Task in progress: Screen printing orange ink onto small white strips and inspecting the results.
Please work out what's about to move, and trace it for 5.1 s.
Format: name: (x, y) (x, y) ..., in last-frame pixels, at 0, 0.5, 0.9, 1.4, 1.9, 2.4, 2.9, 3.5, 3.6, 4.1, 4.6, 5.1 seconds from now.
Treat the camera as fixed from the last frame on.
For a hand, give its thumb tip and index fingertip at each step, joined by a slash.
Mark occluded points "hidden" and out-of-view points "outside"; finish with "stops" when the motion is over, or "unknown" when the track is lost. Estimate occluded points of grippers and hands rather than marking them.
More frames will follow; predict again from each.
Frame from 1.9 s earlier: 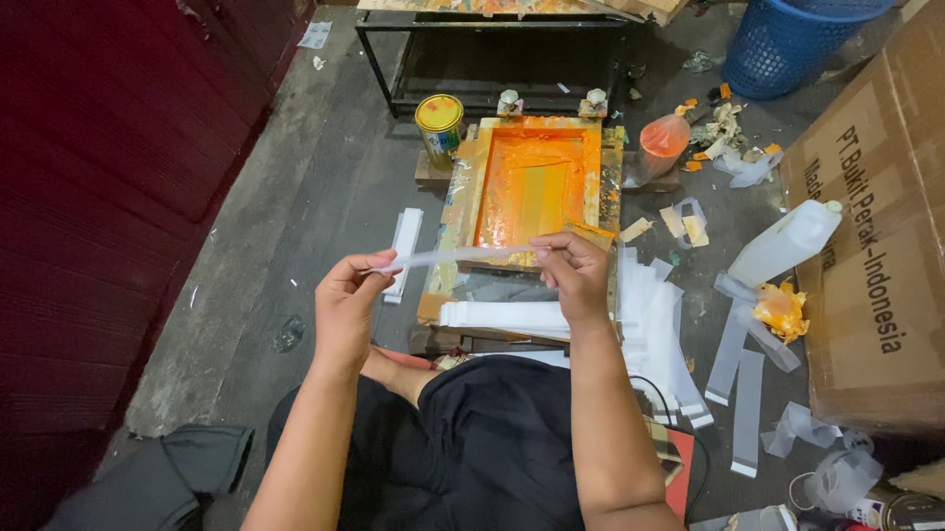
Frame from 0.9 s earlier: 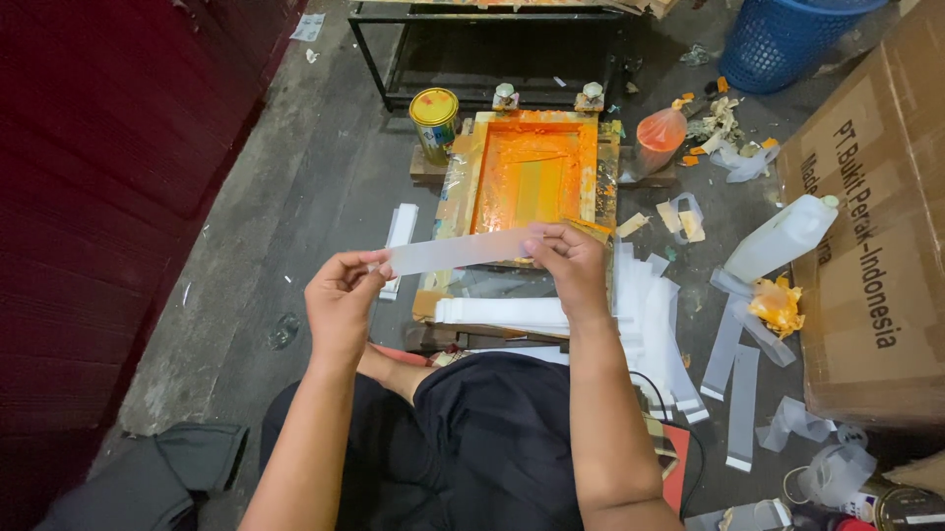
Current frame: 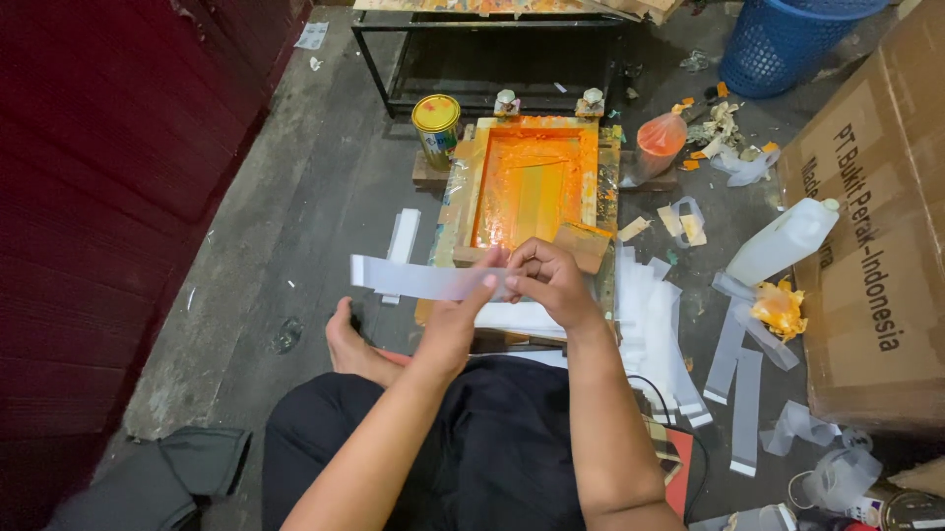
translucent white strip: (436, 280) (463, 277) (463, 260) (498, 254) (506, 260) (530, 276) (528, 277) (471, 289) (462, 301) (428, 386) (514, 366) (544, 309)
left hand: (497, 282)/(495, 250) (482, 275)/(478, 252) (429, 257)/(428, 239) (415, 254)/(415, 234) (425, 257)/(424, 239) (467, 273)/(465, 252) (460, 274)/(459, 255) (378, 290)/(378, 272) (371, 308)/(373, 297) (338, 436)/(329, 423) (415, 431)/(398, 420) (441, 342)/(450, 321)
right hand: (505, 282)/(510, 269) (511, 279)/(515, 268) (545, 256)/(549, 245) (576, 249)/(576, 228) (526, 263)/(520, 233) (478, 276)/(474, 255) (475, 273)/(473, 260) (505, 293)/(499, 266) (511, 300)/(494, 262) (512, 332)/(486, 312) (594, 319)/(592, 306) (621, 287)/(627, 277)

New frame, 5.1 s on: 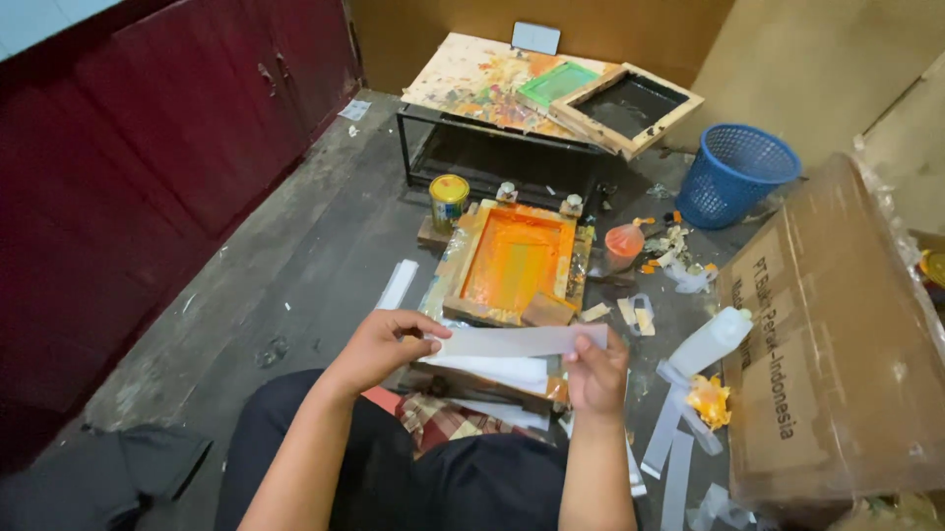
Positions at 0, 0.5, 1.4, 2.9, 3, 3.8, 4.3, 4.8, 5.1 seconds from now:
translucent white strip: (517, 342) (474, 315) (397, 273) (387, 303) stops
left hand: (435, 351)/(445, 336) (401, 332)/(406, 320) (372, 318)/(384, 311) (390, 339)/(385, 310) (393, 341)/(388, 317) (386, 353)/(380, 348) (387, 348)/(374, 349) (391, 349)/(378, 344) (393, 343)/(381, 326)
right hand: (578, 339)/(583, 331) (530, 305)/(528, 311) (400, 236)/(395, 229) (377, 284)/(389, 271) stops

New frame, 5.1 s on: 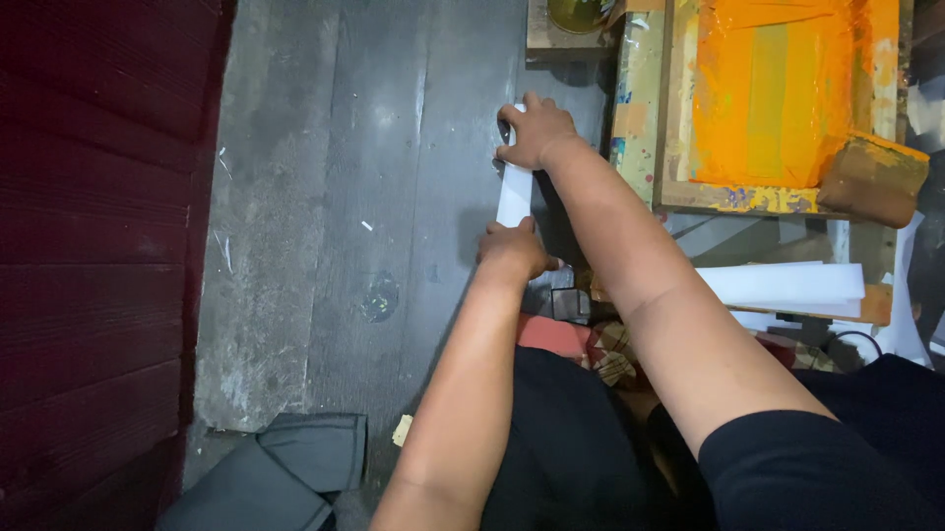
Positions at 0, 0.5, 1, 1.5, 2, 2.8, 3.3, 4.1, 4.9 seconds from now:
translucent white strip: hidden hidden hidden hidden hidden (732, 287) (730, 293) (745, 300) (840, 274)
left hand: (565, 264)/(526, 231) (567, 258)/(533, 218) (560, 251)/(533, 225) (559, 244)/(525, 203) (567, 216)/(538, 179) (672, 311)/(674, 269) (668, 311)/(672, 270) (683, 314)/(681, 272) (716, 277)/(721, 233)
right hand: (494, 153)/(501, 119) (496, 154)/(505, 120) (495, 148)/(509, 124) (498, 159)/(500, 117) (744, 309)/(742, 257) (790, 316)/(792, 270) (795, 322)/(799, 284) (814, 324)/(811, 289) (889, 321)/(939, 241)

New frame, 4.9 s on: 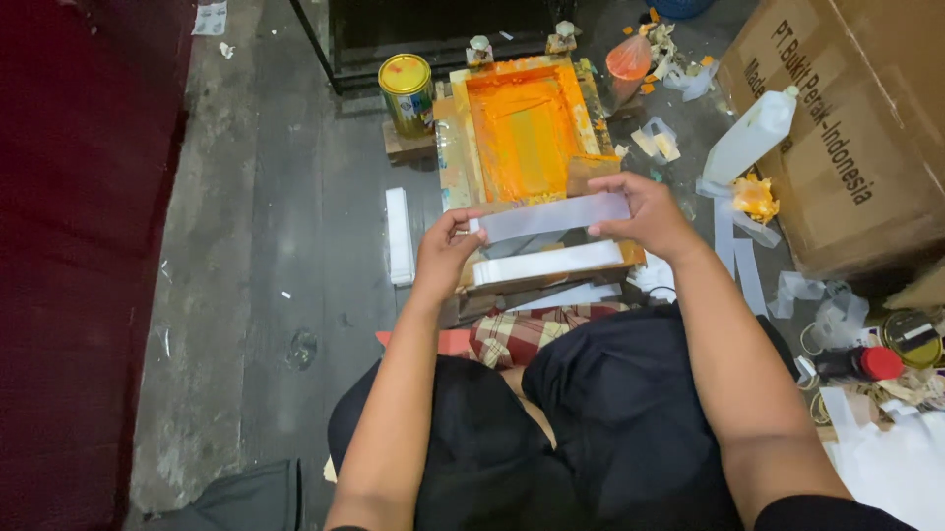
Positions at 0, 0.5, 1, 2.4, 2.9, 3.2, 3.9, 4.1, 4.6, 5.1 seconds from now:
translucent white strip: (549, 217) (555, 217) (581, 240) (488, 212) (471, 248) (470, 237) (505, 210) (507, 209) (510, 207) (514, 202)
left hand: (485, 236)/(480, 210) (486, 235)/(479, 213) (518, 249)/(507, 230) (453, 211)/(456, 188) (529, 243)/(518, 239) (505, 230)/(494, 239) (437, 204)/(449, 211) (438, 211)/(435, 210) (439, 222)/(437, 219) (444, 217)/(437, 205)
right hand: (588, 237)/(589, 187) (551, 240)/(543, 200) (529, 239)/(521, 226) (563, 210)/(559, 197) (531, 241)/(523, 226) (539, 231)/(532, 217) (575, 202)/(569, 193) (576, 202)/(570, 191) stops

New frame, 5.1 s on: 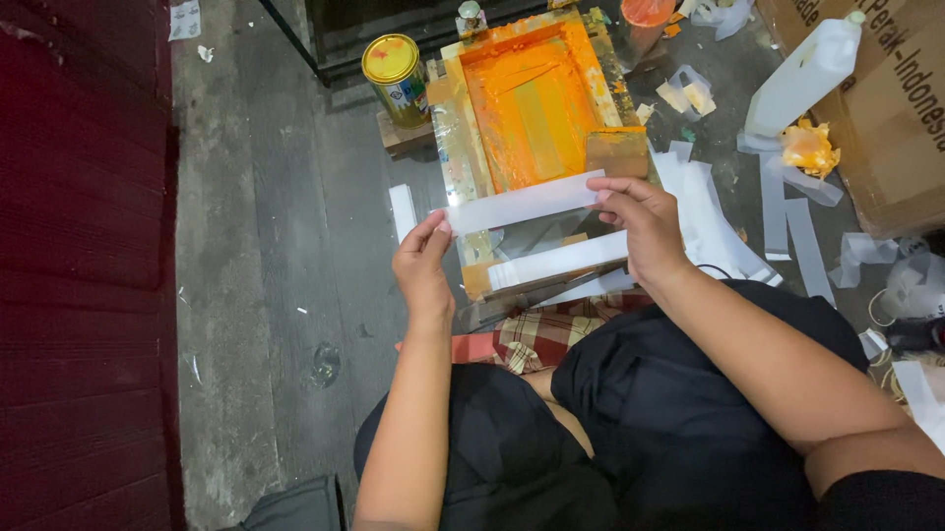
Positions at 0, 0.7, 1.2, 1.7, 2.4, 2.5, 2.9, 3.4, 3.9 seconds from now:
translucent white strip: (524, 204) (545, 209) (577, 219) (618, 233) (549, 232) (540, 232) (497, 231) (494, 221) (486, 222)
left hand: (447, 228)/(438, 213) (472, 232)/(461, 215) (492, 242)/(484, 220) (531, 276)/(534, 248) (433, 221)/(462, 246) (426, 221)/(452, 247) (417, 221)/(425, 246) (426, 223)/(408, 233) (482, 236)/(487, 213)
right hand: (603, 194)/(595, 181) (580, 224)/(566, 184) (591, 219)/(563, 180) (554, 250)/(537, 219) (567, 223)/(552, 209) (569, 223)/(553, 208) (570, 217)/(556, 203) (580, 206)/(570, 190) (574, 216)/(567, 195)

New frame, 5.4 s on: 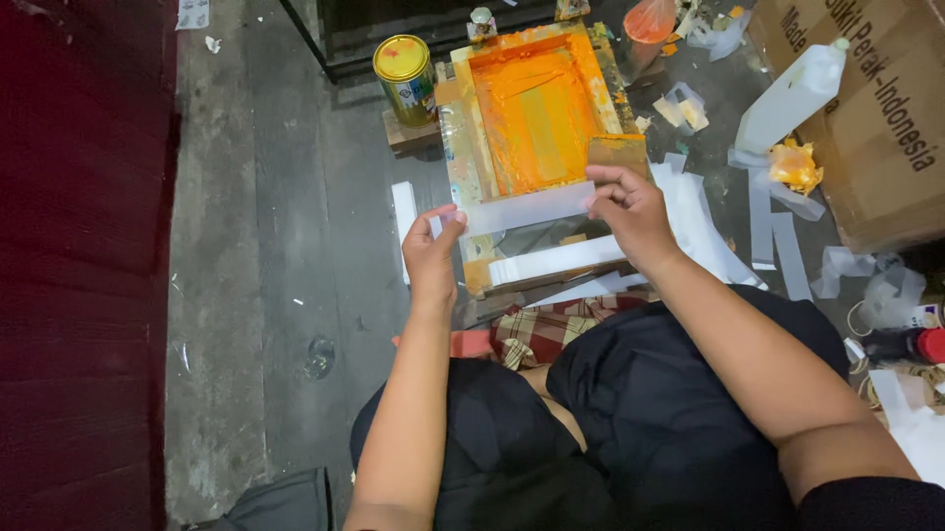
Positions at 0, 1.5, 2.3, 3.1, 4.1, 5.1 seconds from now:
translucent white strip: (520, 209) (577, 226) (550, 245) (553, 213) (547, 169) hidden
wooden printing screen with orange ink: (537, 118) (537, 118) (541, 116) (542, 59) (541, 51) (538, 116)
wooden squeegee: (617, 155) (617, 155) (613, 158) (635, 56) (631, 36) (612, 151)
left hand: (461, 216)/(450, 206) (559, 292)/(567, 262) (544, 281)/(545, 241) (544, 270)/(546, 235) (568, 227)/(560, 192) (513, 242)/(501, 209)
right hand: (592, 202)/(588, 169) (598, 191)/(612, 147) (602, 203)/(588, 146) (606, 107)/(627, 58) (608, 101)/(627, 46) (592, 201)/(586, 135)

